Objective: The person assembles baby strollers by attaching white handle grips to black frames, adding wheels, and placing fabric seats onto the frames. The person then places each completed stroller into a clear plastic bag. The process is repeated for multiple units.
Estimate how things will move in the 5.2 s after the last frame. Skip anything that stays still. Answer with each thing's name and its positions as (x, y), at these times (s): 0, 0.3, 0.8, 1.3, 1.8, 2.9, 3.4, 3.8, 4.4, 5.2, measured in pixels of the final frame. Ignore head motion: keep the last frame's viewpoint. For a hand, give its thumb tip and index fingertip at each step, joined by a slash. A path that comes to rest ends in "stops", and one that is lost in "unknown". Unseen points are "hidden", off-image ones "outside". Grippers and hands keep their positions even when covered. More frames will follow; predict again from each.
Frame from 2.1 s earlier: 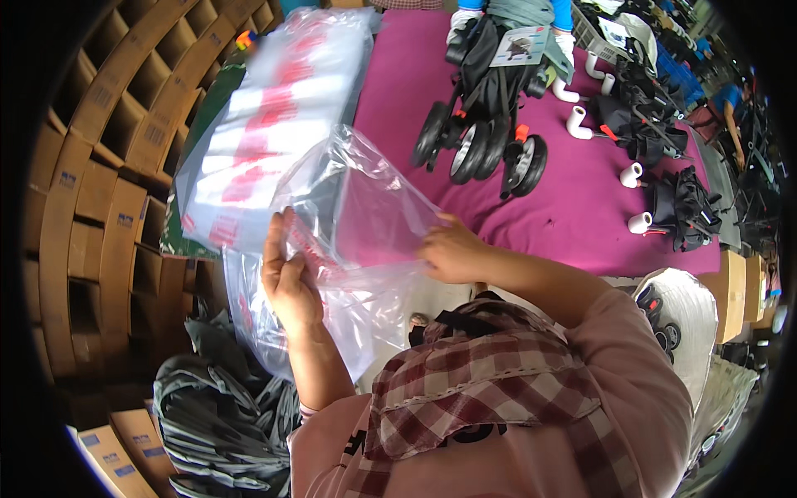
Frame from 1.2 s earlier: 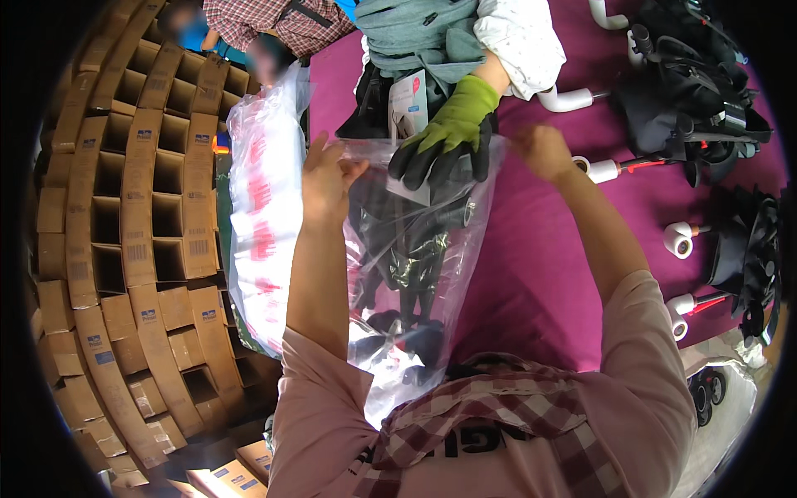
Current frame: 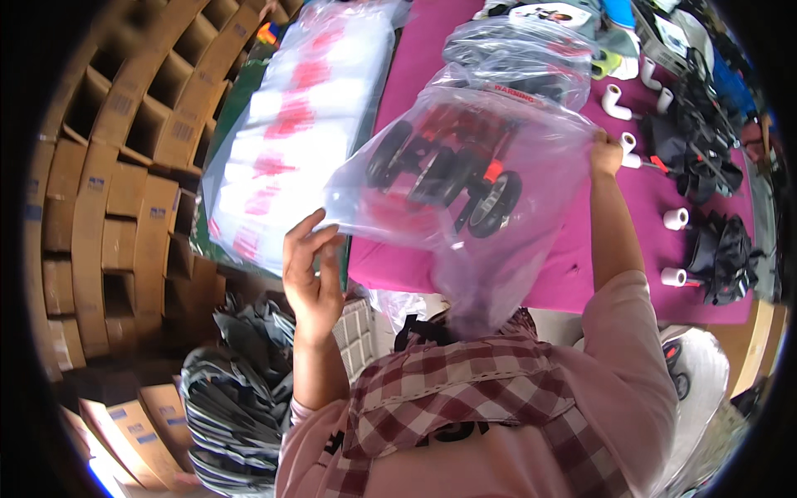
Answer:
clear plastic bag: (479, 168) (538, 102) stops
black stroller frame with white handles: (720, 258) (720, 258) (720, 258) (729, 258) (692, 269) (685, 283) (672, 267) (667, 267) (685, 283) (646, 260)
left hand: (325, 244)/(332, 230) (405, 211)/(418, 194) (574, 213)/(587, 209) (529, 222)/(539, 212) (491, 214)/(502, 211) (647, 253)/(652, 245) (634, 255)/(651, 243) (624, 240)/(631, 234) (578, 235)/(583, 215) (507, 227)/(515, 240)
right hand: (588, 133)/(586, 141) (526, 290)/(525, 287) (647, 303)/(653, 299) (674, 259)/(668, 261) (601, 287)/(598, 286) (593, 302)/(598, 306) (559, 308)/(561, 307) (548, 298)/(552, 296) (686, 277)/(695, 274) (689, 320)/(689, 324)

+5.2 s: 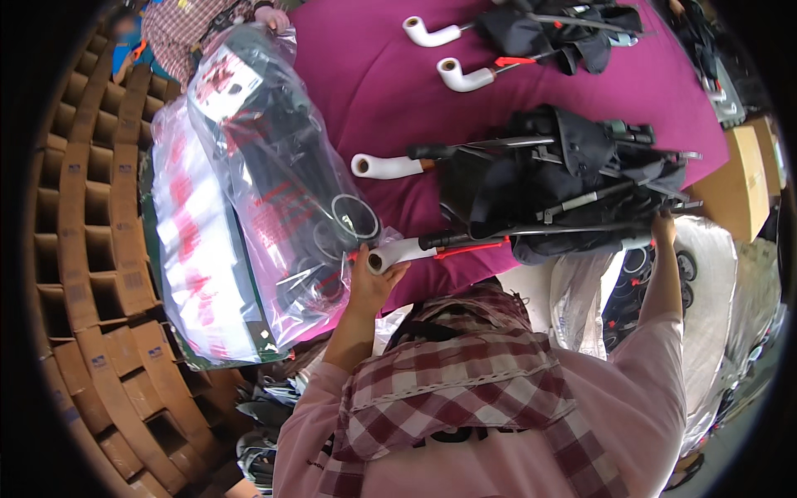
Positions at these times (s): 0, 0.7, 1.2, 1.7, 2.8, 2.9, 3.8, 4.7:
clear plastic bag: (274, 181) (240, 172) (252, 209) (247, 194) (263, 171) stops
folded stroller with wheels and tag: (280, 168) (241, 166) (258, 188) (251, 180) (260, 157) stops
black stroller frame with white handles: (554, 181) (517, 210) (530, 206) (516, 204) (485, 164) (483, 159) (438, 166) (387, 132)
left hand: (361, 245)/(384, 245) (296, 269)/(295, 264) (315, 274)/(306, 268) (298, 216)/(286, 210) (312, 217)/(299, 194) (318, 215)/(306, 192) (345, 233)/(329, 225) (357, 257)/(358, 246)
right hand: (655, 208)/(658, 211) (627, 250)/(617, 248) (639, 252)/(630, 252) (631, 262)/(621, 259) (578, 262)/(553, 265) (567, 258)/(544, 262) (535, 257)/(547, 242) (482, 263)/(503, 255)

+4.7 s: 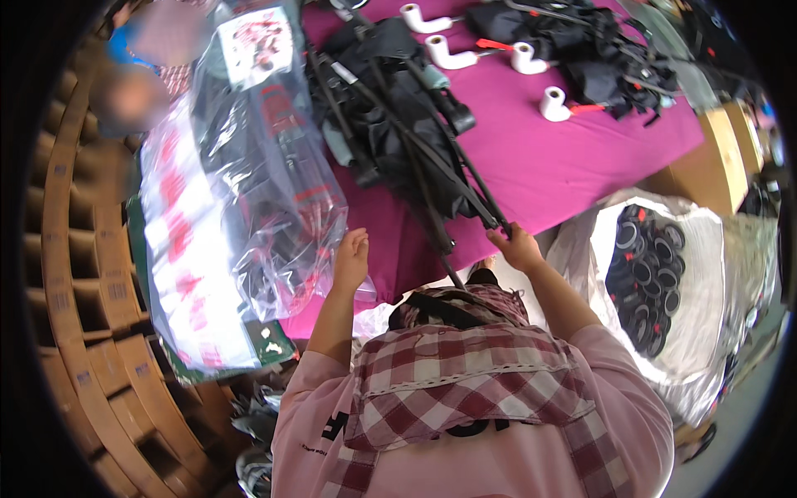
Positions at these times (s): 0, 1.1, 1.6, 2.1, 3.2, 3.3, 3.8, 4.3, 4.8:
black stroller frame with white handles: (392, 118) (379, 83) stops
black wheel assembly: hidden hidden (608, 308) (559, 265) (603, 271) (620, 265) (475, 199) (451, 213) (412, 210)
left hand: (366, 239)/(365, 229) (500, 279)/(498, 260) (502, 279)/(499, 262) (475, 299)/(466, 286) (465, 289)/(459, 276) (462, 288)/(456, 274) (435, 271)/(401, 243) (419, 240)/(383, 220) (381, 234)/(350, 220)
right hand: (491, 236)/(508, 230) (590, 317)/(598, 305) (614, 305)/(617, 301) (566, 272)/(563, 273) (613, 281)/(616, 281) (623, 268)/(633, 262) (498, 237)/(512, 207) (506, 232)/(511, 211) (468, 246)/(472, 230)

